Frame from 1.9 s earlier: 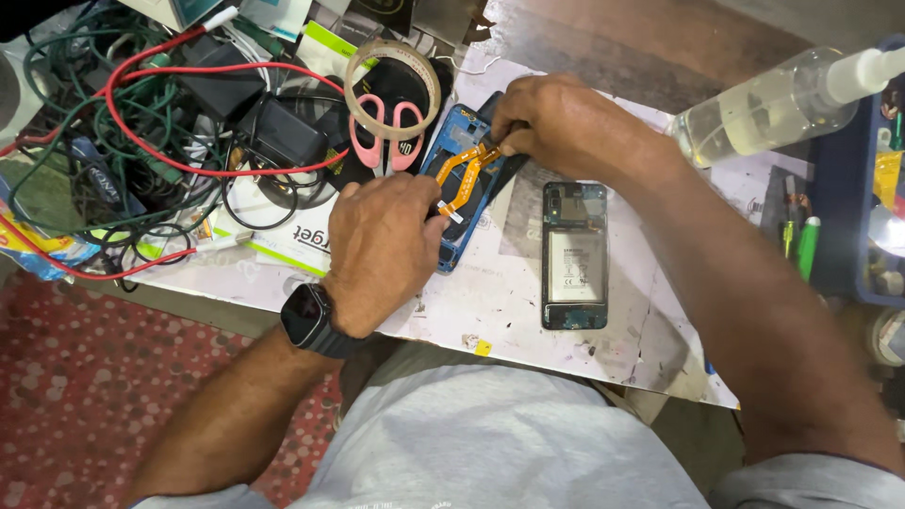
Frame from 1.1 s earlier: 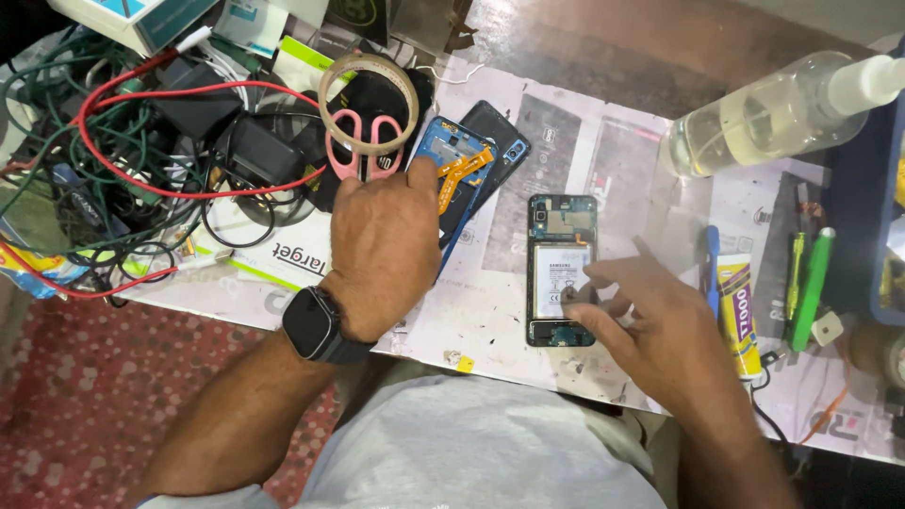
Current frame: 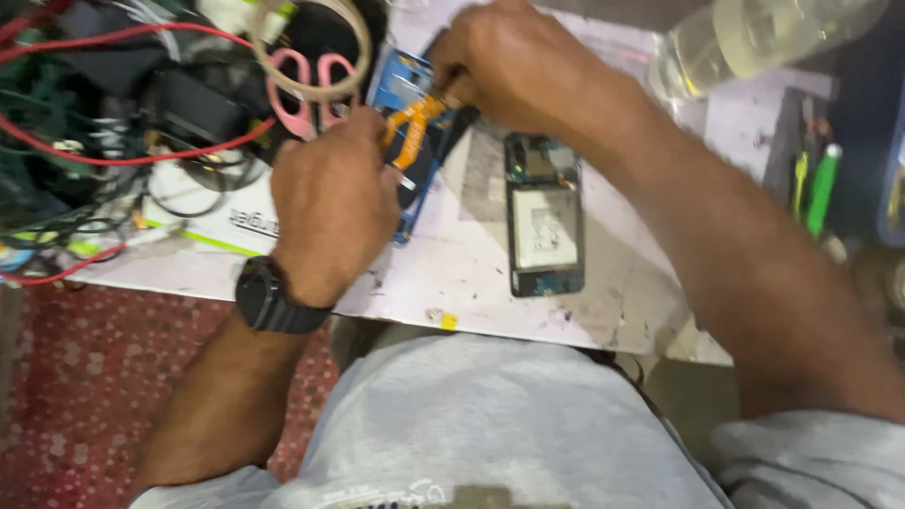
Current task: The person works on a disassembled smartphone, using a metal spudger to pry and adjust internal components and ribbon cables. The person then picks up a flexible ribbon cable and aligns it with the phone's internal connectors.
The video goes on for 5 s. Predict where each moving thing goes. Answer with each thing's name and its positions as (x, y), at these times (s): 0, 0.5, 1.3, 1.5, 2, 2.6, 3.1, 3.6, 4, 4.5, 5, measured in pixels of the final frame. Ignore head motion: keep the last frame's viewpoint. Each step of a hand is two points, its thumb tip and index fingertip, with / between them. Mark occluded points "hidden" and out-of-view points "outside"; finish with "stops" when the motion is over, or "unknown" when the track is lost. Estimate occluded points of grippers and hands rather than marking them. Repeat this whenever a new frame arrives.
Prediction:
opened smartphone with exposed battery: (544, 216) (544, 216) (563, 216) (565, 214) (579, 206) (567, 197) (593, 182) (575, 189) (571, 190) (565, 206) (568, 210)
orange flexible ribbon cable: (414, 137) (470, 138) (635, 250) (625, 272) (611, 295) (608, 285) (616, 217) (601, 207) (605, 216) (600, 293) (607, 287)
left hand: (396, 177)/(381, 140) (471, 189)/(455, 130) (549, 268)/(529, 195) (551, 286)/(540, 206) (565, 283)/(513, 185) (545, 226)/(535, 203) (549, 203)/(554, 168) (586, 226)/(598, 175) (563, 226)/(560, 162) (566, 258)/(527, 170) (553, 240)/(541, 215)
right hand: (455, 98)/(447, 82) (520, 113)/(520, 95) (641, 251)/(632, 244) (614, 289)/(607, 280) (602, 308)/(591, 268) (609, 294)/(589, 259) (613, 227)/(618, 215) (597, 224)/(603, 215) (594, 250)/(598, 237) (599, 304)/(598, 298) (599, 302)/(594, 296)

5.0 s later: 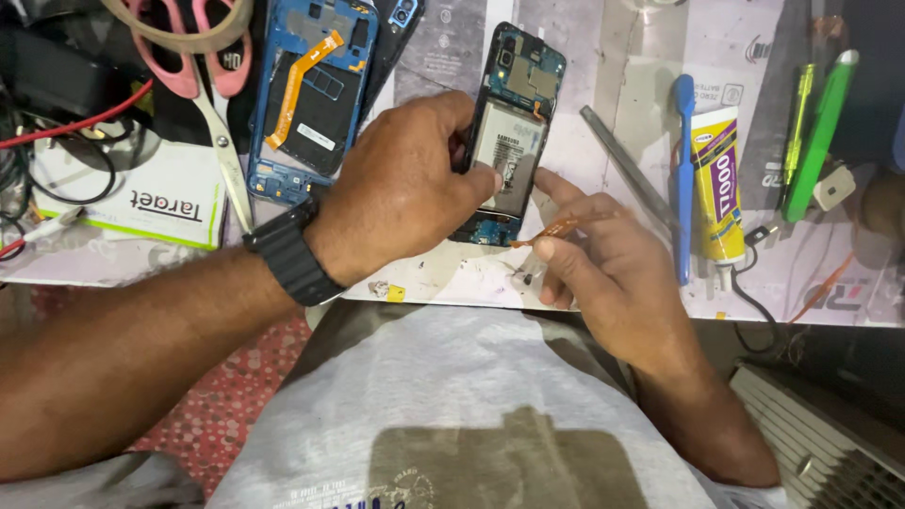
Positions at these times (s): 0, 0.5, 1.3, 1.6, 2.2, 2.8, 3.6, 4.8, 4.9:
opened smartphone with exposed battery: (509, 137) (537, 136) (534, 108) (534, 110) (531, 110) (529, 109) (529, 106) (539, 91) (538, 91)
orange flexible ribbon cable: (557, 228) (599, 190) (573, 147) (567, 145) (565, 145) (562, 146) (629, 131) (573, 147) (572, 143)
left hand: (492, 176)/(478, 145) (494, 155)/(507, 93) (490, 162)/(518, 130) (490, 170)/(519, 132) (495, 175)/(517, 132) (491, 171)/(513, 134) (483, 135)/(509, 133) (501, 176)/(521, 146) (499, 174)/(519, 143)
right hand: (548, 245)/(543, 239) (579, 210)/(588, 188) (552, 179)/(558, 158) (542, 177)/(548, 151) (542, 179)/(548, 154) (540, 178)/(546, 154) (592, 162)/(605, 149) (549, 183)/(554, 159) (548, 182)/(557, 161)

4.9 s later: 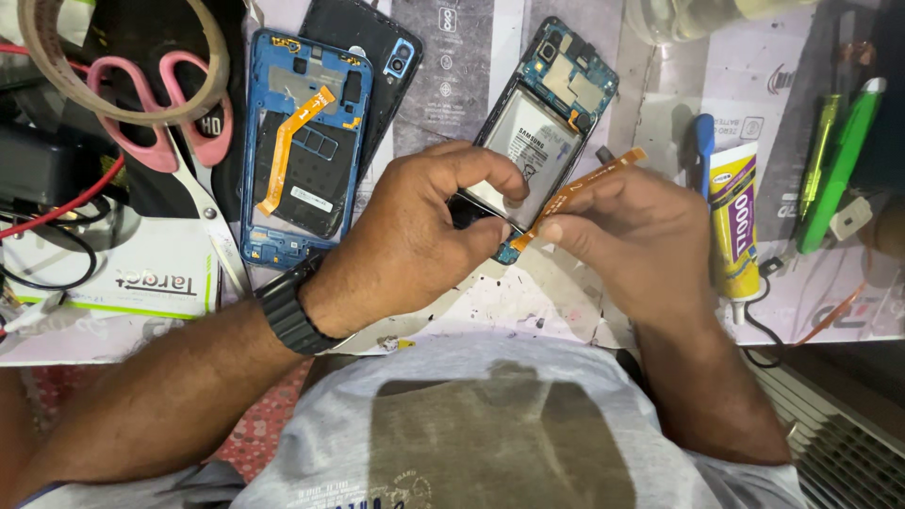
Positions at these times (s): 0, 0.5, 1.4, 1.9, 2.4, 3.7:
opened smartphone with exposed battery: (536, 140) (533, 142) (533, 144) (531, 142) (533, 138) (526, 122)
orange flexible ribbon cable: (574, 187) (566, 186) (559, 187) (553, 186) (552, 188) (544, 153)
right hand: (550, 227)/(558, 205) (544, 230)/(559, 207) (540, 223)/(552, 206) (537, 225)/(548, 208) (535, 229)/(546, 208) (526, 240)/(535, 193)

